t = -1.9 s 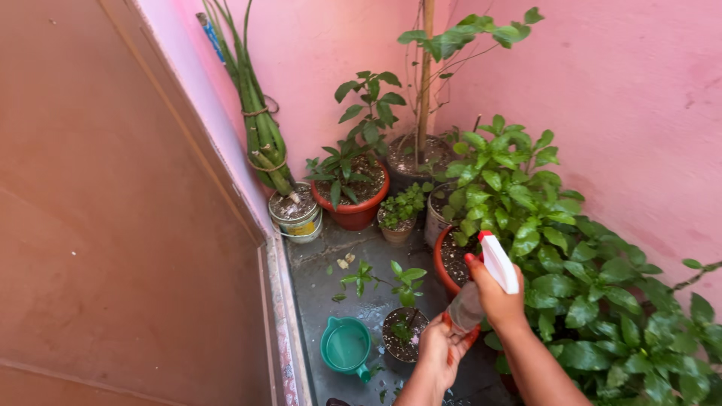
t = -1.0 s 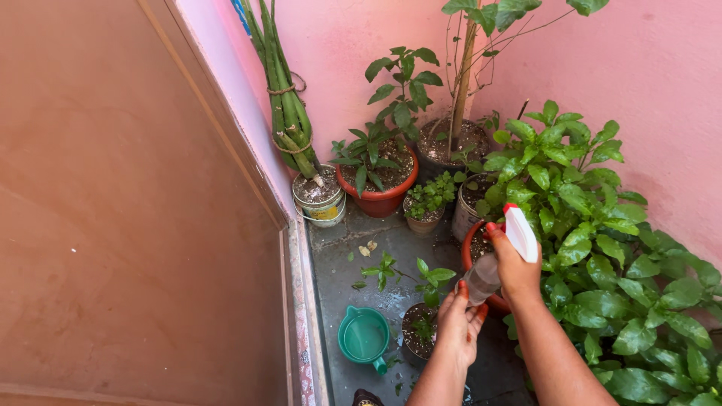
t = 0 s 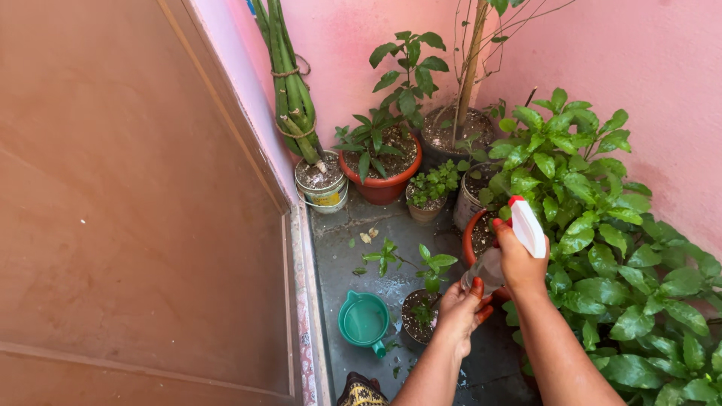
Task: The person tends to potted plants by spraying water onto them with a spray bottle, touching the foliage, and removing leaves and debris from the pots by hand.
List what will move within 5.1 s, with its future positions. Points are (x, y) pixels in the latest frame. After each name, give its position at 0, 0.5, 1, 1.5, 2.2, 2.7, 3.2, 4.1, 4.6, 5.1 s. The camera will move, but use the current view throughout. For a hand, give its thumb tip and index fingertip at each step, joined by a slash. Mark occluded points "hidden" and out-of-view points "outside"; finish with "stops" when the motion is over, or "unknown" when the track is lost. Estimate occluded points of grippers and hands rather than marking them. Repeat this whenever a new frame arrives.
clear spray bottle with white and red trigger head: (508, 250) (483, 254) (473, 242) (469, 248) (464, 281) (425, 274) (425, 281) (400, 273) stops
left hand: (479, 280)/(480, 280) (472, 289)/(480, 294) (464, 277)/(474, 281) (467, 281)/(479, 286) (480, 283)/(468, 258) (412, 235)/(412, 240) (415, 248)/(415, 251) (376, 240)/(369, 231) (371, 241)/(373, 241) (368, 240)/(368, 241)
right hand: (498, 225)/(499, 231) (467, 233)/(474, 235) (455, 224)/(467, 224) (450, 231)/(462, 232) (472, 311)/(487, 264) (446, 310)/(459, 279) (440, 309)/(454, 277) (434, 304)/(448, 263) stops

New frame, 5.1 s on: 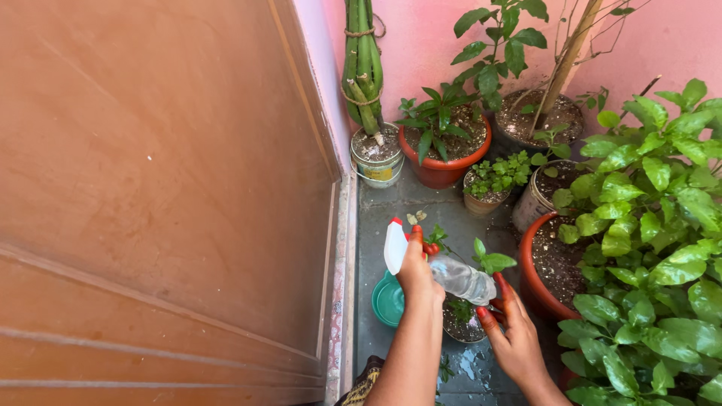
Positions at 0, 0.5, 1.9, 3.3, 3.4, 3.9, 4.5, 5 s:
clear spray bottle with white and red trigger head: (439, 270) (453, 271) (509, 310) (498, 306) (492, 296) (504, 306) (526, 301) outside
left hand: (415, 228)/(414, 229) (439, 231)/(437, 224) (554, 300)/(544, 296) (547, 309)/(536, 303) (527, 284)/(519, 289) (544, 306)/(534, 300) (562, 296)/(548, 289) outside
right hand: (480, 310)/(499, 275) (485, 310)/(503, 278) (480, 355)/(487, 316) (483, 332)/(492, 310) (490, 336)/(507, 298) (479, 342)/(494, 311) (504, 337)/(551, 293) outside

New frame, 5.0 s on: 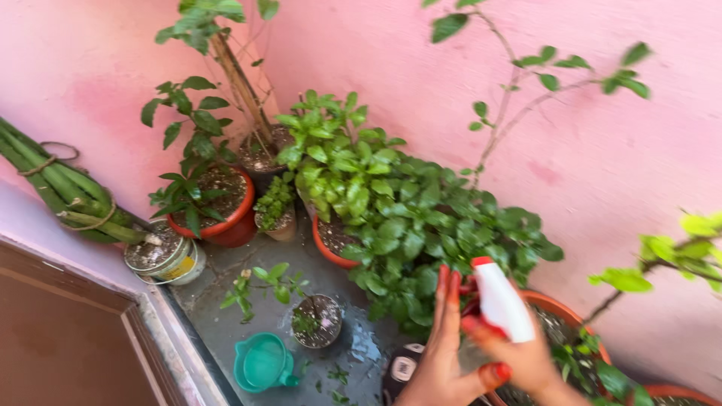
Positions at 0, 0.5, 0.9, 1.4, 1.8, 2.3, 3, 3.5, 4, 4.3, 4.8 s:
clear spray bottle with white and red trigger head: (496, 316) (614, 381) (631, 371) (630, 359) (591, 363) (625, 378) (606, 386) (613, 388) (605, 383) (589, 362) (550, 322)
left hand: (509, 373)/(447, 273) outside/(582, 363) outside/(578, 364) (535, 375)/(537, 347) (566, 399)/(557, 360) (560, 345)/(569, 326) (439, 296)/(439, 260) (433, 320)/(421, 277) (446, 323)/(420, 278) (444, 328)/(420, 277) (445, 330)/(423, 276)
right hand: (472, 330)/(479, 281) (591, 365)/(596, 347) (622, 351)/(628, 324) (639, 331)/(634, 319) (579, 347)/(575, 326) (609, 358)/(608, 341) (582, 366)/(588, 361) (592, 374)/(599, 368) (583, 370)/(593, 366) (564, 349)/(569, 339) (524, 321)/(524, 296)

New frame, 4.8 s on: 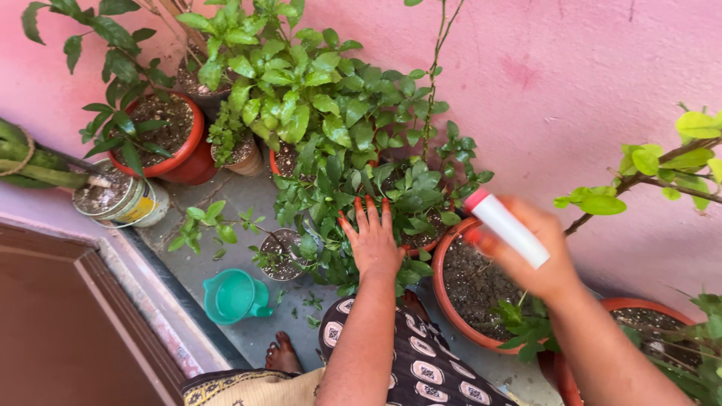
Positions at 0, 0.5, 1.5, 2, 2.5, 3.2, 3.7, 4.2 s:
clear spray bottle with white and red trigger head: (502, 239) (418, 382) (407, 352) stops
small bunch of yellowed and green leaves: hidden hidden hidden hidden hidden hidden (455, 186) (287, 289)
left hand: (407, 252)/(383, 198) (399, 249)/(385, 200) (376, 249)/(370, 208) (383, 251)/(370, 206) (382, 251)/(370, 207) (383, 251)/(368, 207) (384, 244)/(375, 207) (417, 254)/(390, 203)
right hand: (473, 240)/(476, 214) (411, 398)/(391, 360) (438, 217)/(436, 208) (432, 220)/(434, 224) (447, 221)/(454, 223) (450, 198)/(443, 193) (455, 178)/(444, 165) (268, 289)/(241, 287)

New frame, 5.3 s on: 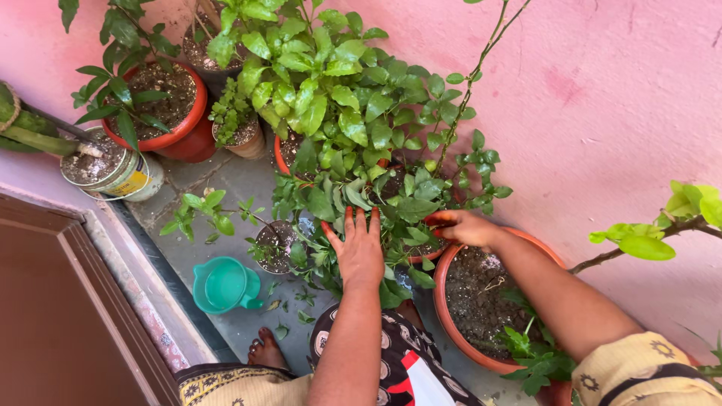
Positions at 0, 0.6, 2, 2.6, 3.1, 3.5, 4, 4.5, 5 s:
left hand: (365, 245)/(371, 207) (368, 246)/(374, 207) (369, 244)/(378, 205) (377, 246)/(383, 208) (413, 244)/(393, 222) (398, 223)/(378, 192) (397, 219)/(361, 213) stops
right hand: (440, 235)/(426, 223) (441, 223)/(438, 219) (448, 219)/(452, 211) (267, 319)/(253, 303) (403, 186)/(400, 177) (397, 201)/(392, 189) (408, 195)/(411, 187) (425, 174)/(429, 168) (420, 189)/(423, 192)

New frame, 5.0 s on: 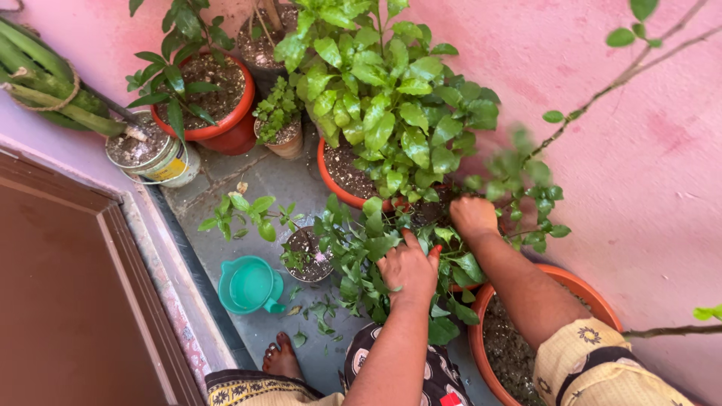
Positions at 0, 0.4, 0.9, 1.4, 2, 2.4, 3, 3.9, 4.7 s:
left hand: (437, 248)/(400, 229) (441, 248)/(405, 227) (447, 259)/(416, 243) (442, 256)/(407, 230) (440, 257)/(407, 228) (443, 255)/(408, 227) (442, 258)/(407, 228) (443, 258)/(407, 229) (447, 260)/(417, 240)
right hand: (461, 212)/(463, 215) (447, 194)/(450, 189) (339, 317)/(316, 308) (419, 200)/(415, 181) (421, 199)/(426, 193) (425, 198)/(425, 187) (445, 197)/(446, 188) (455, 190)/(460, 181) (363, 310)/(345, 298)

